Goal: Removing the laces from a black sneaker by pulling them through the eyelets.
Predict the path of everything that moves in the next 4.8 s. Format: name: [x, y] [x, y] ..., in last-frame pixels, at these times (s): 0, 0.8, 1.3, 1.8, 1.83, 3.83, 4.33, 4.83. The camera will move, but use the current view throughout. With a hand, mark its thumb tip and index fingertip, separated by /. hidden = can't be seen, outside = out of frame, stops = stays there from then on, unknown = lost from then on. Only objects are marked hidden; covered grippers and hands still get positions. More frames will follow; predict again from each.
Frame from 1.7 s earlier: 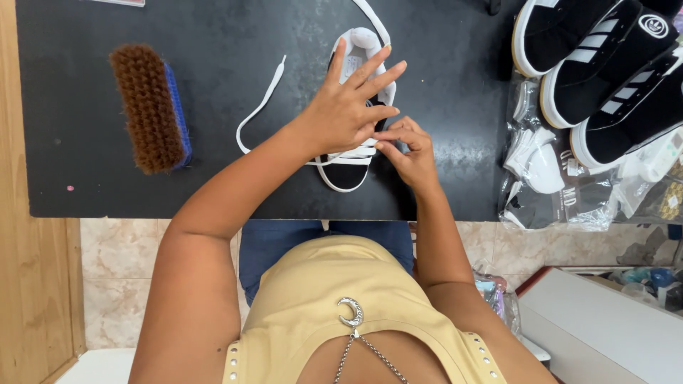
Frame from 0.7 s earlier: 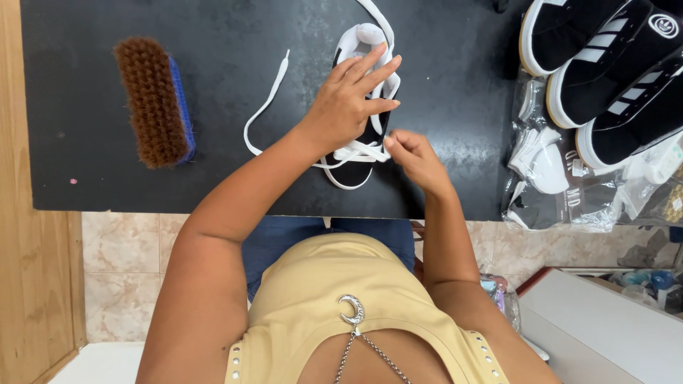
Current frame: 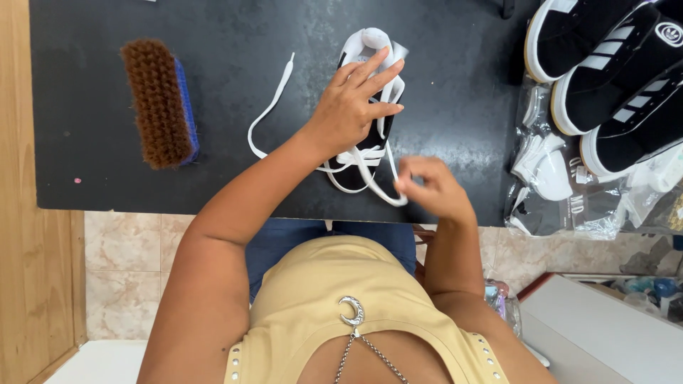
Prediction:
left hand: [367, 98]/[400, 113] [367, 97]/[399, 112] [366, 98]/[399, 111] [360, 103]/[400, 102] [354, 99]/[385, 94] [335, 190]/[339, 185] [344, 158]/[341, 146] [345, 156]/[338, 155]
right hand: [393, 180]/[408, 195] [411, 210]/[437, 218] [387, 140]/[408, 157] [485, 166]/[472, 169] [492, 164]/[478, 165] unknown

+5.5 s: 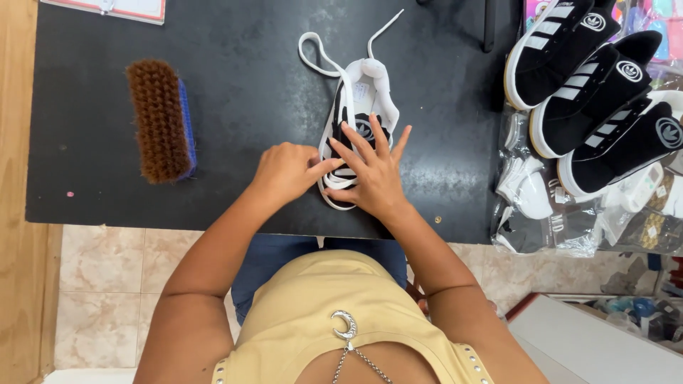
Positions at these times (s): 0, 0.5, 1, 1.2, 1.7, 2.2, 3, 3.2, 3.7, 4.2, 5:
white shoelace: [340, 171] [343, 178] [342, 178] [343, 181] [344, 178] [344, 178] [345, 182] [354, 179] [348, 193] [356, 184] [357, 183]
left hand: [335, 163]/[310, 175] [341, 212]/[326, 222] [333, 170]/[327, 180] [328, 217]/[320, 224] [329, 173]/[317, 185] [299, 171]/[270, 145] [232, 136]/[217, 150] [287, 143]/[271, 132] [383, 159]/[392, 154] [377, 148]/[386, 149] [378, 151]/[385, 147]
right hand: [323, 188]/[329, 141] [321, 189]/[331, 142] [322, 188]/[331, 141] [323, 188]/[333, 142] [321, 188]/[332, 142] [318, 191]/[331, 143] [320, 193]/[337, 138] [351, 199]/[385, 131] [376, 171]/[379, 168] [374, 180]/[376, 185] [372, 172]/[380, 183]

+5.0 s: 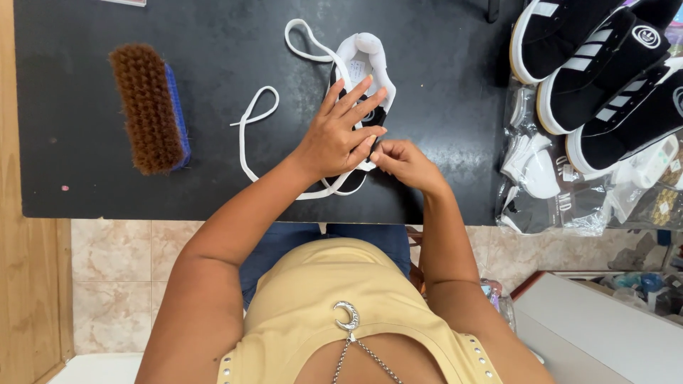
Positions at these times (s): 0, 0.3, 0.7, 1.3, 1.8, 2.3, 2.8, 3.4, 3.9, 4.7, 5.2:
left hand: [376, 134]/[384, 131] [375, 135]/[382, 130] [373, 131]/[385, 131] [372, 131]/[386, 132] [371, 130]/[385, 131] [372, 131]/[385, 131] [372, 132]/[385, 133] [370, 131]/[386, 131] [327, 211]/[310, 187] [334, 315]/[358, 282] [326, 241]/[332, 213]
right hand: [372, 156]/[380, 168] [372, 170]/[380, 184] [374, 146]/[393, 162] [393, 148]/[394, 161] [450, 180]/[453, 190] [384, 166]/[399, 174] [406, 154]/[408, 134] [444, 192]/[443, 200] [366, 176]/[378, 162] [386, 129]/[387, 129] unknown

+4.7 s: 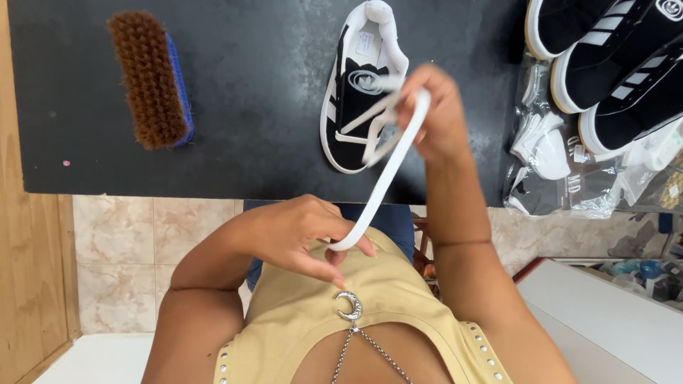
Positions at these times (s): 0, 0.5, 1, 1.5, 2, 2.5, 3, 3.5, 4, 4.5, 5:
black sneaker with white stripes: [363, 87] [363, 87] [363, 87] [367, 85] [363, 72] [367, 62] stops
white shoelace: [374, 133] [369, 135] [365, 136] [366, 136] [365, 118] [340, 130] [358, 152] [341, 120] [342, 128] [340, 127] [329, 133]
left hand: [346, 284]/[370, 252] [335, 213]/[341, 185] [357, 151]/[357, 138] [360, 147]/[354, 138] [385, 155]/[375, 152] [351, 150]/[334, 155] [348, 172]/[349, 185] [298, 85]/[285, 70] [368, 188]/[355, 192] [337, 114]/[316, 95] [348, 183]/[334, 186]

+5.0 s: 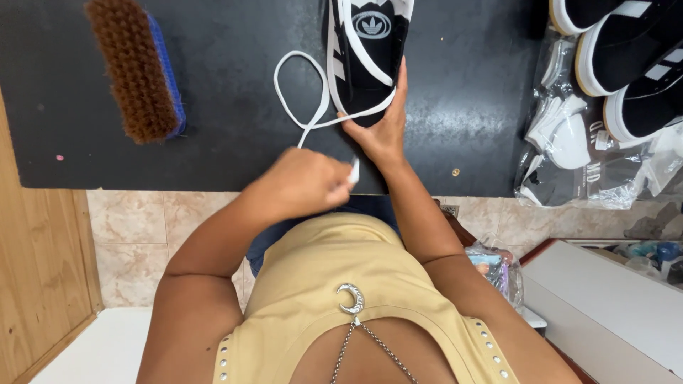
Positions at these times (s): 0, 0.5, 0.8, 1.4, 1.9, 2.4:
white shoelace: [323, 123] [361, 117] [366, 112] [381, 164] [414, 142] [401, 125]
left hand: [344, 176]/[330, 179] [374, 66]/[390, 52] [371, 65]/[407, 50] [362, 54]/[402, 50] [358, 49]/[403, 47] [363, 52]/[399, 50]
right hand: [340, 115]/[405, 61] [403, 85]/[401, 97] [381, 83]/[402, 102] [403, 109]/[405, 108] [474, 119]/[482, 142] [398, 95]/[398, 77]

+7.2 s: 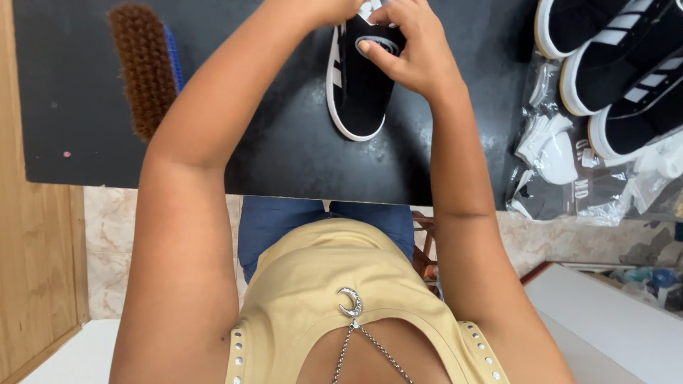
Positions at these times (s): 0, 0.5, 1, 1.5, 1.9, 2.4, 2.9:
black sneaker with white stripes: [365, 61] [367, 68] [364, 60] [373, 47] [375, 38] outside hidden
right hand: [366, 44]/[374, 26] [337, 108]/[398, 53] [381, 58]/[392, 19] [337, 129]/[397, 63] [405, 155]/[395, 142] [416, 148]/[421, 148] [427, 143]/[429, 150]

